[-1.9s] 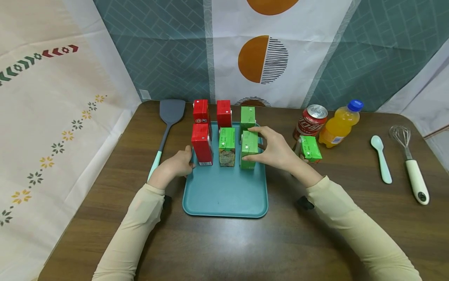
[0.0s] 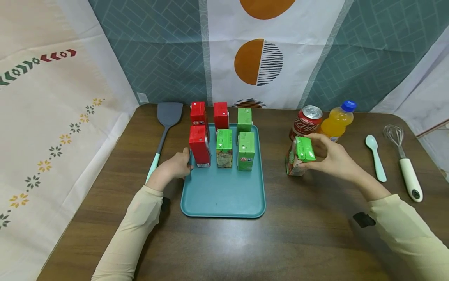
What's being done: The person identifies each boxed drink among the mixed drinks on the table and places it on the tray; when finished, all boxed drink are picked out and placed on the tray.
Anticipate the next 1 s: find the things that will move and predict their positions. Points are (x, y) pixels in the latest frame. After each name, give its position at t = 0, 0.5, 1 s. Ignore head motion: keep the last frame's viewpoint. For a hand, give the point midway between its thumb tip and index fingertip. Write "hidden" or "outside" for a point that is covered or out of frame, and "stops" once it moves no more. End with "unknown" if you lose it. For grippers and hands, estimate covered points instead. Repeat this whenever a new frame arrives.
bright green drink carton with pictured sides: (300, 155) (287, 162) (244, 171)
right hand: (302, 152) (288, 159) (244, 167)

